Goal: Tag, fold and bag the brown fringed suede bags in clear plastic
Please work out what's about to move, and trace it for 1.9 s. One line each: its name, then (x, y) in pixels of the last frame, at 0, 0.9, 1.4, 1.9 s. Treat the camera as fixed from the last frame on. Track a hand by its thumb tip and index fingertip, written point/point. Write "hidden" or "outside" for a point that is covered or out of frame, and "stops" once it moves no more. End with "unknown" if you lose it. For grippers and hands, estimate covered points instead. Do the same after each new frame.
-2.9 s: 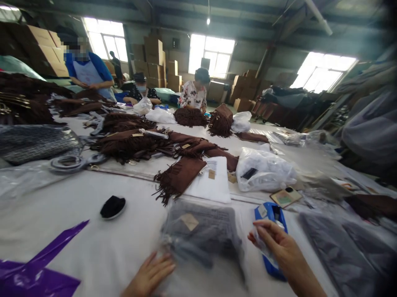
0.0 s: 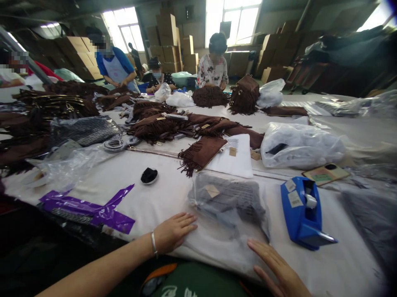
clear plastic bag with folded gray fabric: (228, 213) (222, 206) (227, 212) (228, 212)
left hand: (182, 241)/(200, 230) (205, 236)/(214, 228) (192, 244)/(209, 231) (182, 246)/(206, 232)

